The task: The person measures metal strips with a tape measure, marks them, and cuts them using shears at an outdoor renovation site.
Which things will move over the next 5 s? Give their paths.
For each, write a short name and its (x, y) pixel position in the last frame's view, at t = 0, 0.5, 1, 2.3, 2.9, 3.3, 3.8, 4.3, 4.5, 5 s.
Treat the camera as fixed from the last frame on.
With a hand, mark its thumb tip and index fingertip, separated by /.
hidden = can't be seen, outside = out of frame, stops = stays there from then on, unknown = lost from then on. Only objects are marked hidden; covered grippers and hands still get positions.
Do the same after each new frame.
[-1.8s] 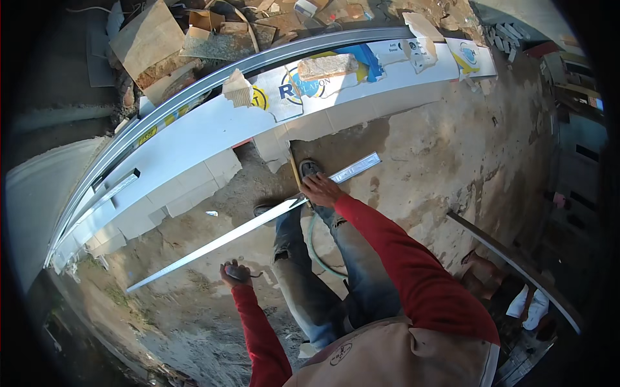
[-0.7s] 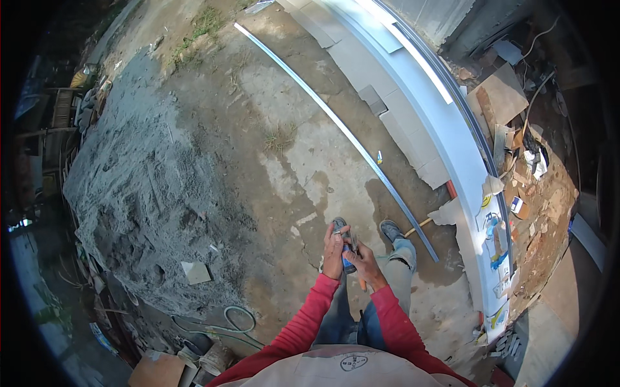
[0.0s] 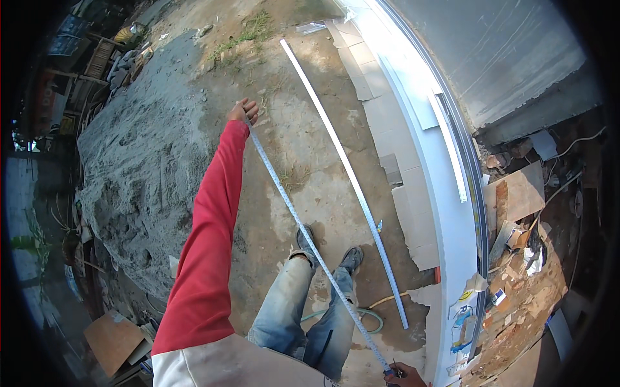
blue and black tape measure: (393, 373) (364, 215) (321, 107) (359, 185) (427, 343) (425, 339) (421, 326) (401, 310) (397, 305) (397, 303)
orange-handled metal shears: (402, 372) (374, 213) (327, 104) (368, 186) (434, 342) (432, 336) (425, 321) (405, 306) (400, 300) (401, 297)
left hand: (237, 96)/(245, 95) (293, 117)/(301, 129) (251, 231)/(253, 244) (258, 213)/(262, 219) (291, 217)/(287, 219) (310, 208)/(306, 208) (319, 237)/(316, 228) (382, 284)/(389, 280) (383, 283)/(389, 280) (390, 290)/(387, 286)
right hand: (385, 377)/(386, 365) (357, 204)/(360, 203) (314, 96)/(317, 102) (357, 170)/(362, 176) (423, 335)/(421, 331) (424, 331)/(422, 326) (418, 320)/(416, 315) (399, 305)/(400, 299) (396, 299)/(397, 293) (396, 298)/(397, 295)

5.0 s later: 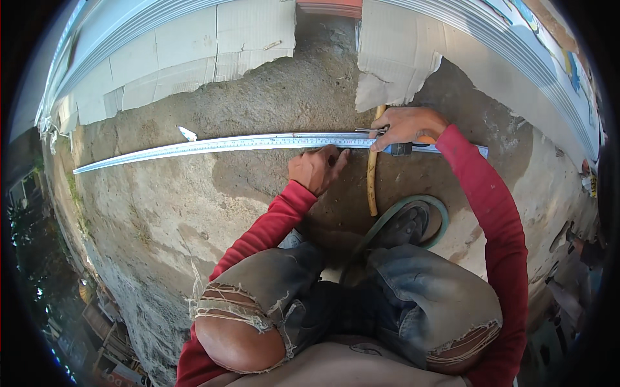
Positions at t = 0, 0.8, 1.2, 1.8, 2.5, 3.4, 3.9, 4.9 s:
long silver metal strip: (266, 138) (267, 142) (251, 143) (243, 144) (213, 140) (229, 129) (236, 138) (297, 138)
blue and black tape measure: (398, 148) (392, 133) (372, 122) (307, 173) (418, 197) (491, 220) (477, 229) (468, 227)
orange-handled metal shears: (386, 132) (386, 115) (358, 103) (299, 153) (438, 179) (509, 216) (492, 223) (471, 246)
left hand: (348, 152)/(334, 155) (348, 145)/(336, 151) (342, 140)/(324, 122) (342, 141)/(331, 114) (355, 142)/(344, 123) (350, 132)/(339, 112) (355, 143)/(338, 126) (376, 144)/(369, 123)
right hand: (375, 149)/(378, 137) (366, 138)/(363, 118) (347, 127)/(340, 96) (294, 195)/(276, 157) (404, 209)/(406, 176) (482, 224)/(485, 193) (463, 231)/(468, 207) (494, 231)/(473, 211)

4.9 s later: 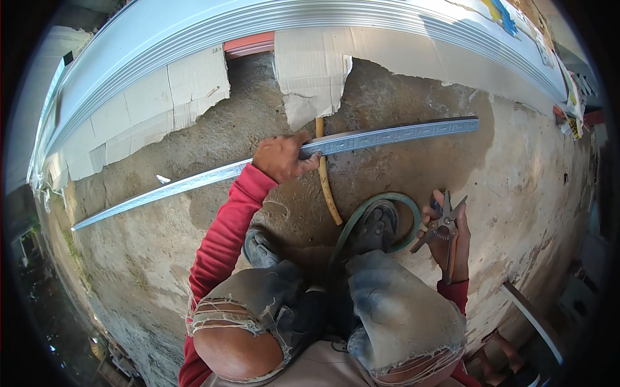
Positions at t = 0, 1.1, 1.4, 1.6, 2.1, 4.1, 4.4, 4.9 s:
long silver metal strip: (247, 166) (260, 157) (261, 156) (263, 154) (262, 150) (276, 145) (269, 148) (270, 145)
orange-handled metal shears: (445, 228) (342, 174) (343, 173) (342, 173) (342, 175) (353, 159) stops
left hand: (318, 155)/(308, 139) (332, 148)/(321, 129) (333, 148)/(322, 128) (334, 148)/(324, 130) (336, 141)/(325, 122) (337, 131)/(329, 119) (331, 133)/(325, 119) (332, 130)/(323, 118)
right hand: (465, 206)/(437, 193) (331, 176)/(336, 178) (333, 173)/(342, 173) (332, 172)/(342, 172) (333, 174)/(339, 175) (343, 156)/(350, 159) (342, 157)/(350, 160) (338, 151)/(350, 157)

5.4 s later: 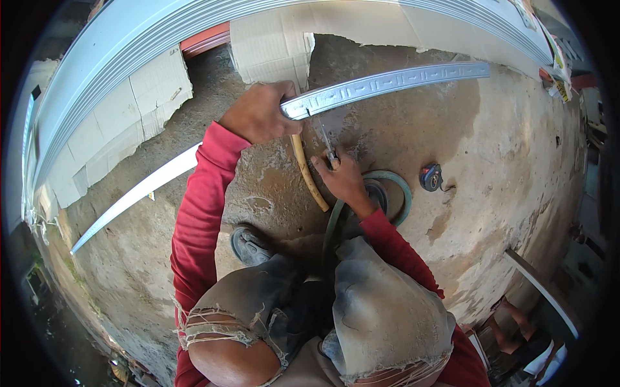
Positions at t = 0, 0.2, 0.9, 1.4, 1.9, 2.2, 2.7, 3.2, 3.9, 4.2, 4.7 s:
long silver metal strip: (228, 137) (224, 139) (226, 136) (230, 145) (236, 145) (238, 142) (233, 148) (227, 148) (229, 148) (234, 151) (229, 141)
orange-handled metal shears: (332, 155) (323, 151) (325, 152) (327, 151) (328, 151) (329, 151) (325, 157) (323, 154) (323, 155) (327, 157) (322, 170)
left hand: (295, 123)/(294, 102) (300, 122)/(292, 101) (300, 123)/(291, 96) (302, 121)/(295, 104) (292, 120)/(295, 104) (293, 121)/(295, 104) (298, 139)/(298, 123) (303, 131)/(288, 108) (304, 129)/(286, 111) (308, 133)/(289, 116) (301, 122)/(288, 107)
right hand: (319, 154)/(328, 156) (310, 154)/(318, 152) (315, 154)/(326, 156) (314, 156)/(325, 163) (316, 152)/(330, 160) (319, 150)/(331, 160) (314, 163)/(329, 160) (312, 159)/(325, 164) (312, 155)/(325, 164) (318, 157)/(329, 165) (314, 166)/(326, 171)

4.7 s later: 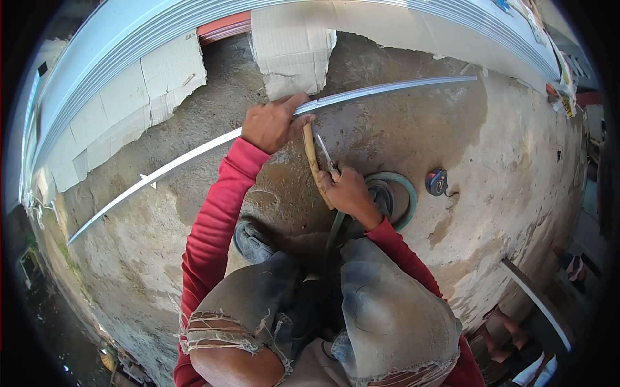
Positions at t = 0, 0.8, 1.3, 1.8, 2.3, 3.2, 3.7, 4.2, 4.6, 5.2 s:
long silver metal strip: (240, 132) (245, 136) (249, 137) (245, 140) (238, 137) (250, 139) (259, 138) (267, 134) (265, 136) (248, 135)
orange-handled metal shears: (331, 167) (333, 146) (337, 151) (331, 156) (334, 159) (338, 152) (340, 148) (353, 142) (353, 141) (341, 159)
left hand: (315, 118)/(302, 102) (318, 116)/(303, 101) (322, 120)/(306, 102) (308, 120)/(300, 103) (305, 129)/(298, 112) (312, 123)/(306, 108) (310, 122)/(309, 111) (319, 114)/(318, 107) (326, 113)/(325, 106) (317, 123)/(308, 108)
right hand: (324, 163)/(335, 169) (324, 147)/(335, 157) (327, 153)/(338, 159) (323, 166)/(335, 167) (323, 161)/(331, 169) (327, 147)/(342, 157) (334, 149)/(345, 153) (335, 139)/(357, 145) (339, 137)/(357, 143) (332, 156)/(341, 159)

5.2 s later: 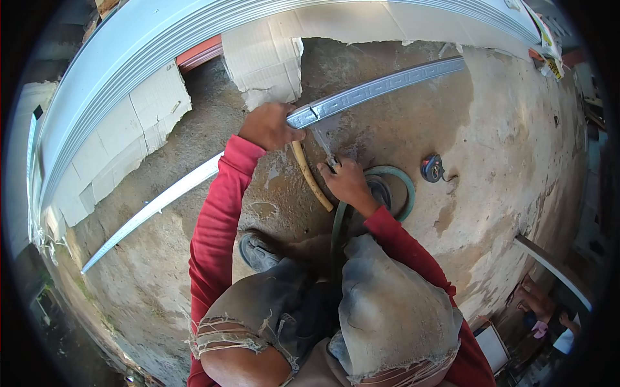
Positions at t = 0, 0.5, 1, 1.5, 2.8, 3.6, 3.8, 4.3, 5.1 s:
long silver metal strip: (237, 151) (235, 153) (237, 156) (239, 157) (234, 168) (198, 179) (195, 191) (178, 203) (141, 226)
orange-handled metal shears: (331, 161) (330, 152) (327, 148) (328, 153) (308, 148) (339, 144) (360, 146) (347, 139) (391, 65)
short silver metal offcut: hidden hidden hidden hidden (376, 107) (383, 79) stops
left hand: (301, 129)/(290, 117) (299, 132)/(294, 116) (301, 134)/(294, 124) (300, 136)/(290, 130) (299, 149)/(291, 129) (297, 142)/(279, 121) (303, 147)/(284, 126) (310, 152)/(291, 125) (272, 123)/(257, 110)
right hand: (322, 159)/(332, 161) (319, 155)/(332, 155) (320, 152)/(330, 152) (316, 153)/(328, 155) (299, 155)/(307, 156) (324, 150)/(332, 148) (338, 142)/(346, 132) (326, 148)/(336, 134) (372, 55)/(376, 46)

